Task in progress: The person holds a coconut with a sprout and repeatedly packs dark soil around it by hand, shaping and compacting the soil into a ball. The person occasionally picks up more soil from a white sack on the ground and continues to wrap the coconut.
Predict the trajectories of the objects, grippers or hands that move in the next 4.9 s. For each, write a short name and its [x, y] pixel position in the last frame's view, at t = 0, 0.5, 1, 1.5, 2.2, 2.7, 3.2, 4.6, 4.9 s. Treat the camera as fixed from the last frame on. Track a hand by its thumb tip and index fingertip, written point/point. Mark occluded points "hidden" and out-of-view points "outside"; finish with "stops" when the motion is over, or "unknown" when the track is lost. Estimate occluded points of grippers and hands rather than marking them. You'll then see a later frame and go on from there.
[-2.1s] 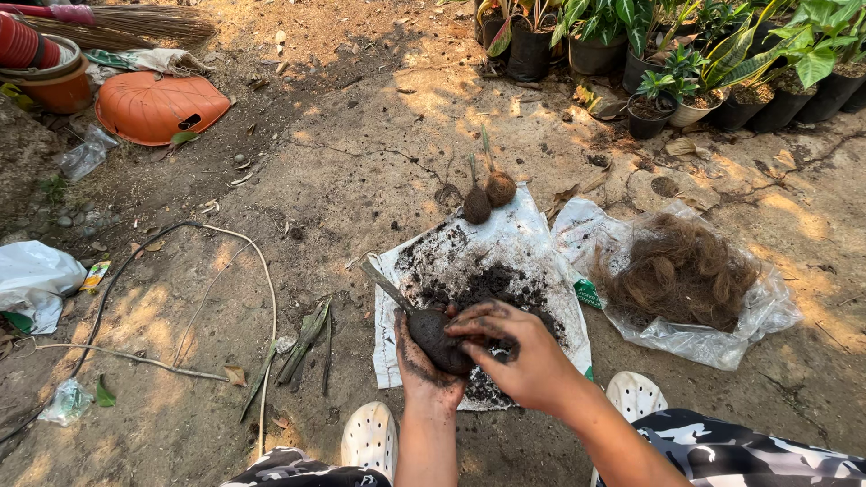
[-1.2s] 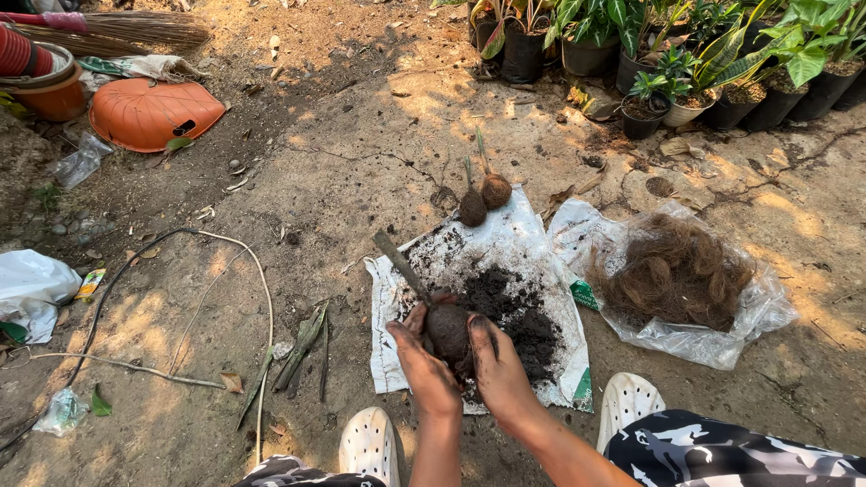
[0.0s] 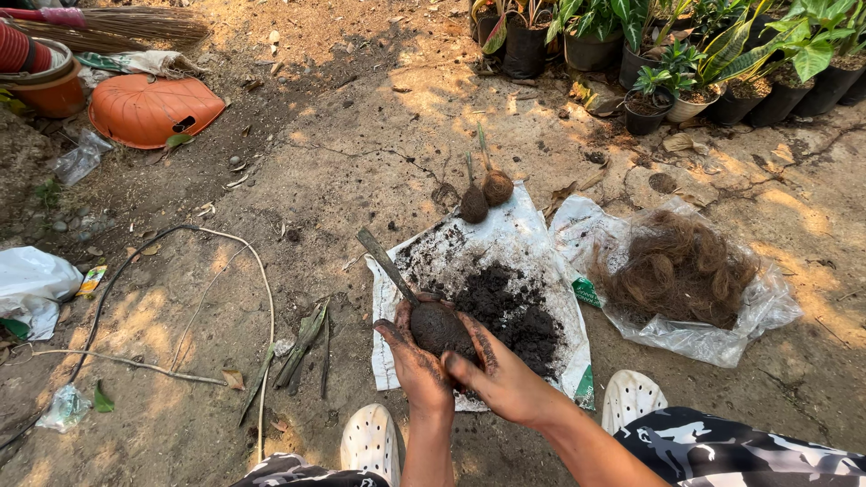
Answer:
soil ball with green sprout: [440, 333] [435, 335] [435, 335] [431, 337] [471, 336] [460, 339] [472, 340] [466, 339] [472, 348]
left hand: [379, 333]/[418, 303] [371, 325]/[420, 302] [368, 323]/[418, 300] [362, 323]/[415, 300] [447, 340]/[455, 306] [392, 348]/[434, 299] [426, 348]/[465, 304] [443, 341]/[465, 318] [370, 345]/[438, 302]
right hand: [450, 357]/[442, 319] [466, 342]/[450, 319] [452, 372]/[445, 321] [460, 346]/[447, 322] [506, 307]/[468, 313] [508, 301]/[450, 308] [522, 298]/[486, 309] [495, 309]/[463, 315] [501, 311]/[458, 320]

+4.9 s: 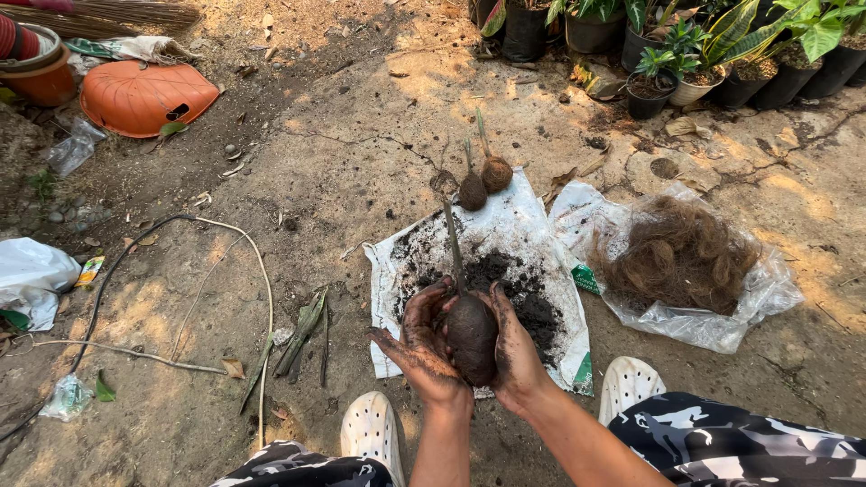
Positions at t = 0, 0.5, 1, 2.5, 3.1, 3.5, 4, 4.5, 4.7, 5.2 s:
soil ball with green sprout: [471, 335] [481, 330] [484, 337] [530, 314] [527, 317] [501, 329] [463, 326] [465, 311] [451, 330] [459, 324]
left hand: [369, 334]/[437, 291] [409, 324]/[449, 287] [381, 340]/[438, 299] [497, 314]/[519, 279] [492, 306]/[503, 273] [443, 307]/[468, 276] [415, 319]/[461, 309] [441, 317]/[452, 276] [403, 316]/[438, 288] [410, 319]/[451, 286]
right hand: [501, 299]/[457, 308] [507, 292]/[471, 300] [491, 302]/[480, 303] [561, 261]/[545, 271] [546, 265]/[532, 282] [511, 276]/[499, 290] [490, 298]/[479, 272] [494, 294]/[461, 295] [484, 290]/[451, 302] [484, 301]/[454, 300]

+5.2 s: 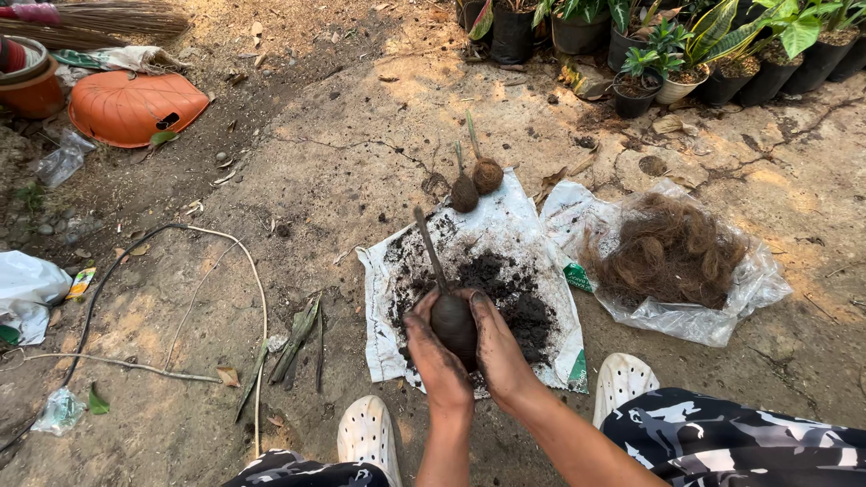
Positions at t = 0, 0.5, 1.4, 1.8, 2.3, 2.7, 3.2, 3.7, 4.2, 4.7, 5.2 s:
soil ball with green sprout: [453, 326] [438, 335] [424, 334] [430, 332] [430, 331] [435, 338] [451, 334] [441, 332] [446, 335] [460, 335] [471, 328]
left hand: [405, 322]/[445, 288] [380, 320]/[438, 286] [356, 325]/[429, 288] [356, 328]/[423, 291] [359, 326]/[420, 292] [361, 319]/[429, 286] [395, 337]/[432, 295] [368, 314]/[428, 293] [362, 323]/[434, 285] [390, 313]/[444, 273] [426, 317]/[450, 281]
right hand: [478, 302]/[448, 302] [465, 312]/[438, 310] [433, 342]/[431, 307] [426, 360]/[429, 305] [435, 346]/[438, 300] [464, 321]/[440, 298] [488, 304]/[453, 307] [452, 321]/[439, 298] [472, 310]/[436, 299] [499, 300]/[451, 301] [507, 286]/[455, 293]

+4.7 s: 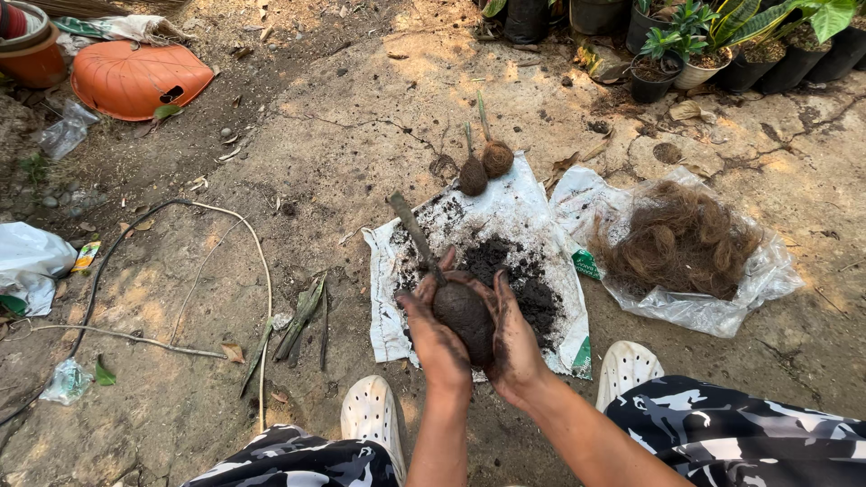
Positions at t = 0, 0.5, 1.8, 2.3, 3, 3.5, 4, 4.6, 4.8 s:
soil ball with green sprout: [464, 319] [476, 312] [462, 308] [462, 323] [486, 319] [469, 306] [477, 320] [463, 324] [460, 316]
left hand: [395, 295]/[450, 256] [432, 300]/[456, 264] [416, 303]/[449, 269] [439, 269]/[462, 263] [460, 284]/[484, 286] [426, 296]/[447, 259] [420, 299]/[439, 262] [397, 289]/[462, 262] [419, 288]/[438, 267]
right hand: [505, 285]/[456, 285] [514, 271]/[461, 277] [501, 283]/[457, 277] [505, 278]/[461, 256] [532, 272]/[495, 267] [479, 277]/[459, 282] [506, 280]/[467, 287] [504, 275]/[457, 286] [487, 285]/[450, 291]

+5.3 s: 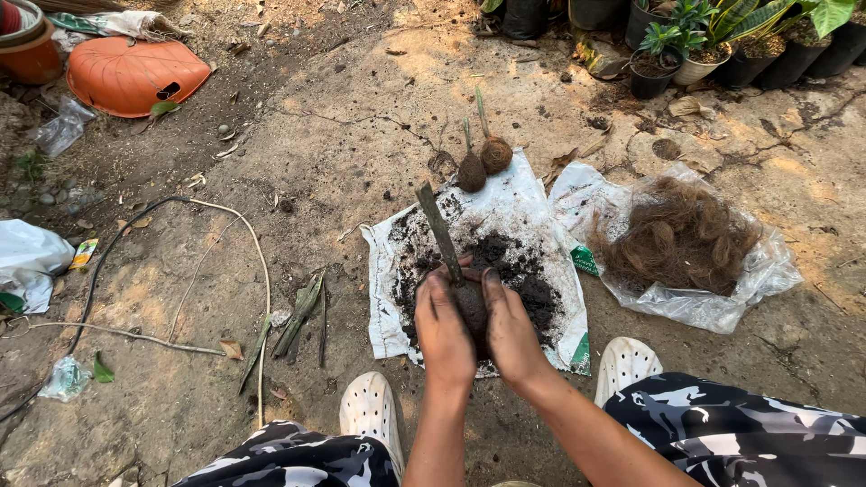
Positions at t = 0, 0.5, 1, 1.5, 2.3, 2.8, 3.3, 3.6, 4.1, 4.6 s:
soil ball with green sprout: [470, 311] [434, 320] [443, 336] [450, 357] [449, 378] [447, 378] [443, 373] [445, 372] [448, 365] [445, 363]
small clump of dark soil: hidden hidden hidden hidden hidden hidden hidden hidden [508, 351] [503, 329]
left hand: [431, 278]/[465, 265] [384, 286]/[419, 284] [397, 301]/[429, 299] [401, 319]/[435, 322] [401, 343]/[433, 342] [398, 343]/[432, 342] [392, 337]/[427, 336] [396, 334]/[429, 335] [400, 329]/[432, 328] [396, 328]/[430, 327]
right hand: [497, 275]/[455, 283] [530, 231]/[526, 224] [530, 308]/[530, 301] [520, 338]/[526, 311] [547, 318]/[543, 312] [523, 340]/[525, 330] [500, 385]/[477, 336] [498, 380]/[478, 357] [506, 358]/[500, 347] [501, 324]/[500, 348]

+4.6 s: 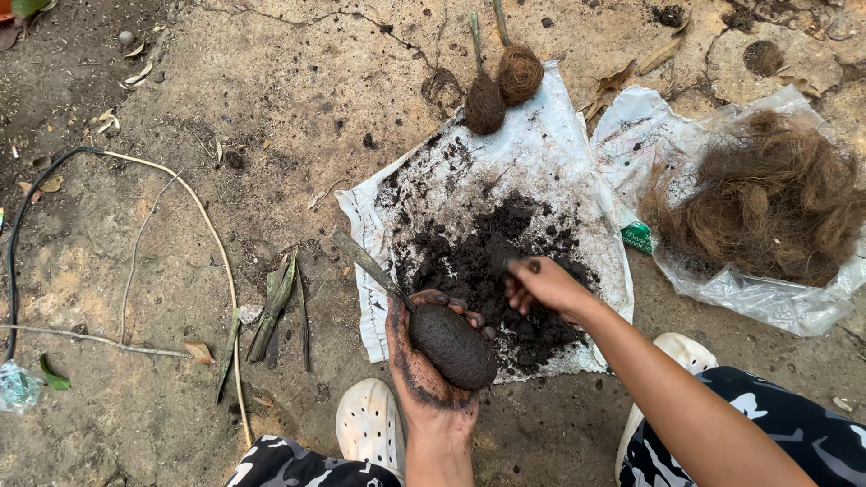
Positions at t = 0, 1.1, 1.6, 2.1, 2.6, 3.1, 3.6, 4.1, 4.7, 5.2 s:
soil ball with green sprout: [452, 345] [455, 337] [463, 310] [482, 297] [487, 295] [456, 290] [456, 276] [450, 275] [445, 273] [474, 263]
small clump of dark soil: [511, 268] [522, 277] [515, 230] [528, 235] [510, 226] [526, 234] [540, 224] [516, 268] hidden hidden
left hand: [392, 306]/[433, 301] [395, 295]/[434, 292] [397, 263]/[442, 263] [419, 249]/[466, 249] [425, 240]/[470, 244] [394, 249]/[438, 243] [388, 241]/[443, 232] [372, 246]/[441, 235] [369, 267]/[430, 232] [428, 233]/[452, 231]
right hand: [509, 263]/[508, 287] [518, 261]/[513, 266] [508, 211]/[493, 198] [534, 190]/[516, 218] [523, 196]/[502, 198] [531, 194]/[521, 214] [538, 212]/[510, 193] [510, 292]/[497, 257] [514, 209]/[499, 206] [527, 228]/[516, 214]

